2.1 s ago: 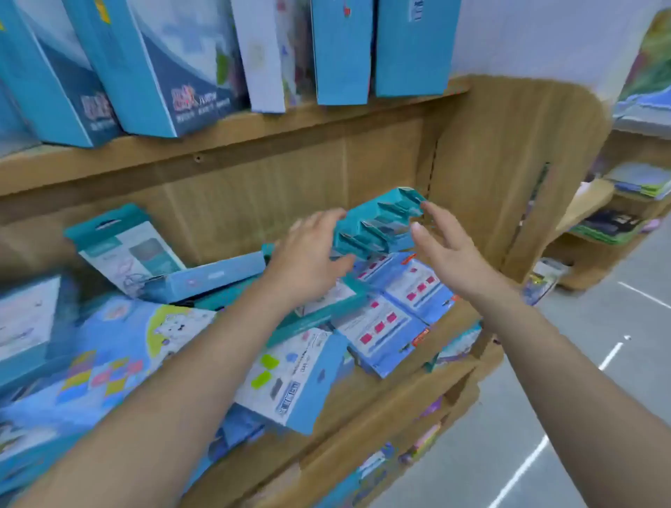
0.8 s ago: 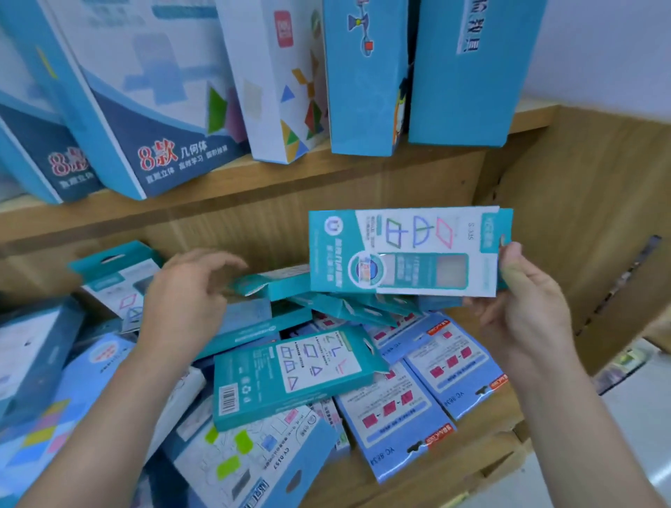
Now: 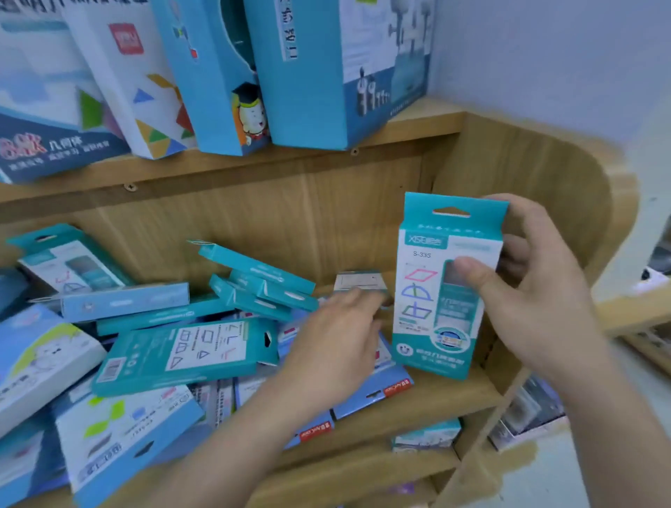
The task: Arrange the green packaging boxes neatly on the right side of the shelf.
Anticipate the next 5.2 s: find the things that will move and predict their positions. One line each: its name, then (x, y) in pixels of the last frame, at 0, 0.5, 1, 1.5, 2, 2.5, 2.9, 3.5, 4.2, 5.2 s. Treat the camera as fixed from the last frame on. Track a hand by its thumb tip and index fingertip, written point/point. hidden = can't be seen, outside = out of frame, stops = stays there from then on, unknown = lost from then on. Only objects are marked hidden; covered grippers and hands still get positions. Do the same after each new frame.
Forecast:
green box with geometric shapes: (446, 285) (452, 270) (440, 261) (414, 265) (421, 283) (420, 288) (412, 270) (404, 223) (401, 218) (394, 207)
small light blue box: (360, 283) (382, 289) (361, 224) (352, 317) (362, 324) (354, 322) (354, 322) (354, 322) (354, 322) (373, 293)
left hand: (382, 320)/(387, 304) (357, 297)/(367, 272) (323, 199)/(328, 194) (328, 283)/(343, 273) (371, 285)/(373, 259) (380, 244)/(380, 228) (400, 220)/(394, 233) (378, 189)/(386, 187) (370, 218)/(381, 204) (375, 272)/(362, 231)
right hand: (451, 258)/(476, 206) (459, 254)/(466, 221) (451, 245)/(457, 210) (425, 245)/(428, 210) (438, 243)/(436, 233) (442, 248)/(451, 228) (432, 245)/(445, 222) (405, 246)/(408, 202) (402, 227)/(399, 194) (392, 282)/(385, 259)

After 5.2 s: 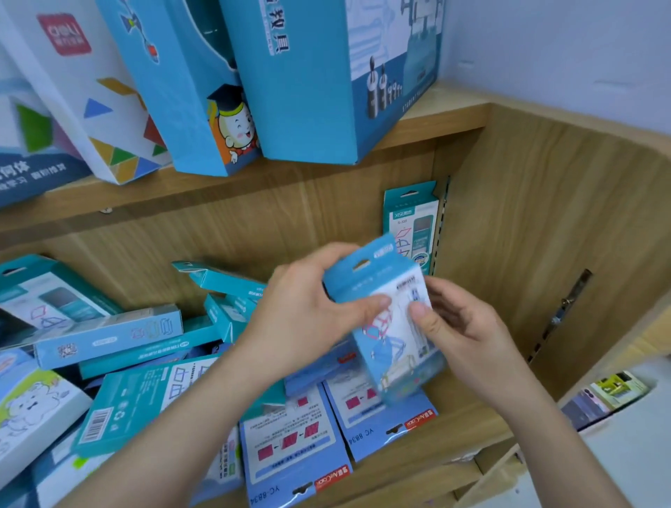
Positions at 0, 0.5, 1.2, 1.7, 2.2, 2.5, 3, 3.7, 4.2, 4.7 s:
small light blue box: (386, 317) (366, 245) (361, 260) (364, 258) (370, 254) (362, 251) stops
green box with geometric shapes: (229, 283) (229, 283) (229, 283) (229, 283) (229, 283) (229, 283) (229, 283) (229, 283) (230, 322) (176, 358)
left hand: (391, 304)/(373, 254) (371, 238)/(355, 204) (344, 257)/(352, 222) (353, 239)/(349, 245) (348, 243)/(351, 223) (314, 365)/(327, 347) (342, 500)/(319, 432) (238, 493)/(250, 459) (203, 384)/(204, 339) (178, 393)/(121, 313)
right hand: (411, 311)/(400, 281) (411, 256)/(418, 212) (412, 243)/(399, 199) (409, 232)/(413, 194) (415, 262)/(404, 231) (388, 314)/(378, 300) (358, 473)/(347, 352) (327, 417)/(343, 350) (277, 318)/(265, 304) (289, 284)/(266, 293)

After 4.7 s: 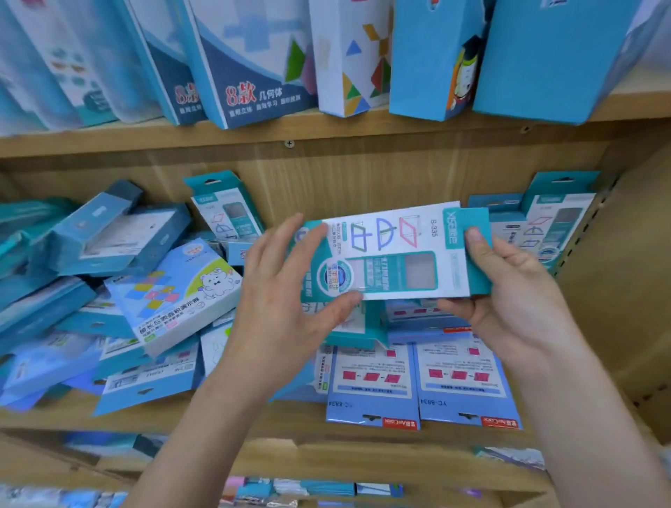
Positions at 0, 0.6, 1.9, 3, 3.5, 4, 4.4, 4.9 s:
green box with geometric shapes: (393, 257) (342, 279) (556, 244) (546, 239) stops
green box with geometric shapes: (412, 263) (412, 263) (412, 263) (427, 254) (388, 253) (407, 209) (329, 223) (259, 256)
green box with geometric shapes: (371, 268) (371, 268) (371, 268) (387, 281) (364, 264) (285, 230) (203, 243) (154, 290)
left hand: (363, 293)/(322, 222) (327, 366)/(269, 262) (546, 229)/(540, 205) (410, 265)/(390, 234) (351, 258)/(363, 247) (204, 212)/(221, 218) (97, 204)/(120, 212) (32, 205)/(68, 223)
right hand: (465, 230)/(443, 233) (365, 258)/(369, 278) (579, 265)/(605, 205) (441, 267)/(433, 225) (394, 270)/(378, 235) (410, 216)/(407, 195) (344, 223)/(339, 193) (272, 225)/(285, 195)

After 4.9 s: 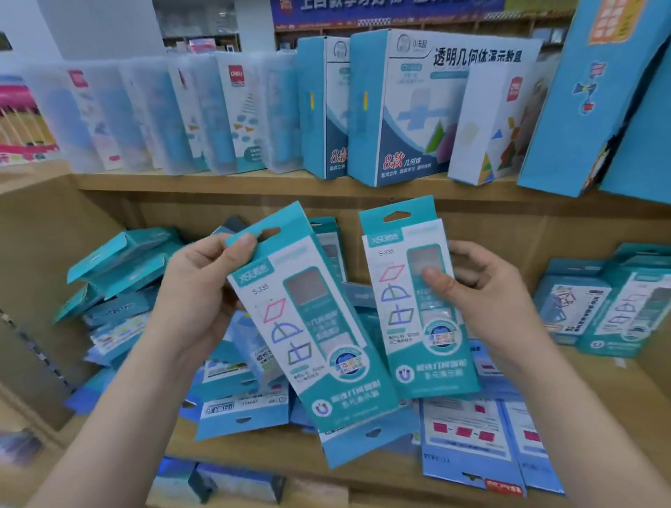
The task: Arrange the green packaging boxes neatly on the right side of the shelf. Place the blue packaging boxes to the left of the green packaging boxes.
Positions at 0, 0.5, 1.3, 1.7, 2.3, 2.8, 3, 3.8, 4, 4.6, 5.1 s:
green box with geometric shapes: (417, 299) (436, 284) (603, 250) outside outside (670, 269) (664, 266) outside stops
green box with geometric shapes: (312, 319) (391, 322) (565, 353) outside outside outside (669, 303) outside stops
blue box with red squares: (472, 334) (472, 334) (472, 334) (472, 334) (472, 334) (472, 334) (472, 334) (472, 334) (472, 334) (475, 327) (472, 306)
blue box with red squares: (523, 369) (523, 369) (523, 369) (523, 369) (523, 369) (523, 369) (523, 369) (523, 369) (523, 369) (502, 366) (504, 375)
left hand: (256, 239)/(260, 255) (341, 238)/(338, 258) (561, 340)/(543, 302) outside (662, 348)/(637, 314) (642, 326)/(616, 279) (633, 332)/(613, 279) (564, 302)/(564, 297) (488, 320)/(488, 316) (492, 324)/(495, 314) (489, 293)/(496, 272)
right hand: (429, 272)/(428, 246) (448, 274)/(430, 247) (584, 340)/(581, 275) outside outside outside outside outside/(669, 318) (595, 353)/(582, 323) (508, 317)/(503, 303) (524, 350)/(513, 319)

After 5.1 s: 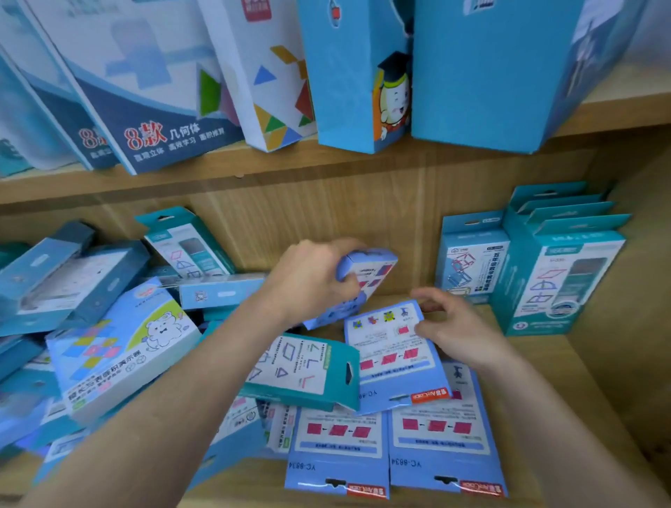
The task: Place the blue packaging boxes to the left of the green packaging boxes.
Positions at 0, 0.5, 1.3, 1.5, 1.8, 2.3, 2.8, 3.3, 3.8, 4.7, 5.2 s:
blue box with red squares: (354, 285) (320, 261) (415, 295) (413, 265) (367, 283) (358, 273) (356, 272) (377, 272) (402, 268) (404, 247) (404, 247)
blue box with red squares: (396, 354) (396, 387) (421, 406) (421, 406) (421, 406) (421, 406) (421, 406) (421, 406) (421, 406) (426, 387) (424, 338)
left hand: (354, 273)/(366, 246) (254, 266)/(264, 242) (337, 336)/(319, 274) (310, 309)/(328, 277) (334, 280)/(328, 235) (329, 263)/(333, 238) (333, 259)/(334, 246) (354, 254)/(351, 248) (377, 256)/(377, 240) (404, 419)/(423, 388) (357, 332)/(375, 331)
right hand: (413, 325)/(405, 291) (422, 367)/(408, 321) (460, 331)/(473, 271) (442, 281)/(436, 236) (389, 277)/(373, 252) (396, 260)/(379, 227) (392, 267)/(380, 241) (429, 275)/(410, 243) (465, 300)/(452, 269) (514, 380)/(464, 372) (469, 381)/(494, 310)

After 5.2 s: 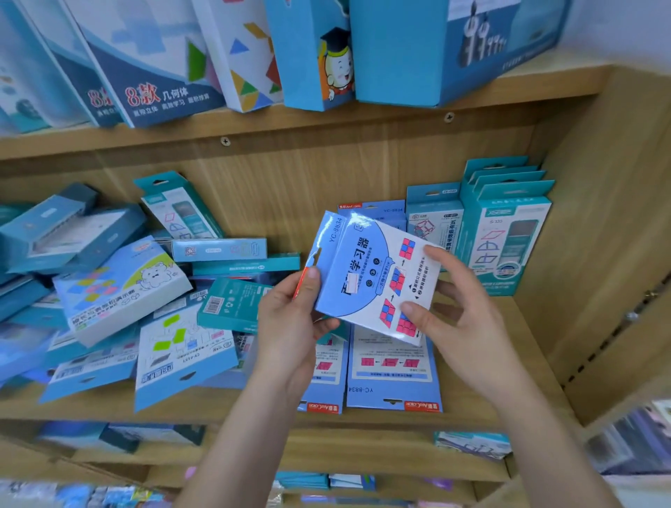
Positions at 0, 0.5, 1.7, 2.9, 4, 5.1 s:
blue box with red squares: (372, 275) (383, 281) (376, 241) (279, 242) (279, 242) (377, 247)
small light blue box: (219, 249) (219, 249) (219, 249) (210, 251) (159, 254) (432, 239)
left hand: (315, 267)/(331, 269) (357, 285)/(348, 269) (356, 246)/(347, 196) (47, 299)/(85, 283) (100, 290)/(108, 264) (365, 250)/(367, 215)
right hand: (403, 306)/(425, 249) (401, 316)/(447, 242) (406, 269)/(393, 239) (197, 255)/(185, 226) (64, 257)/(134, 185) (401, 240)/(444, 204)

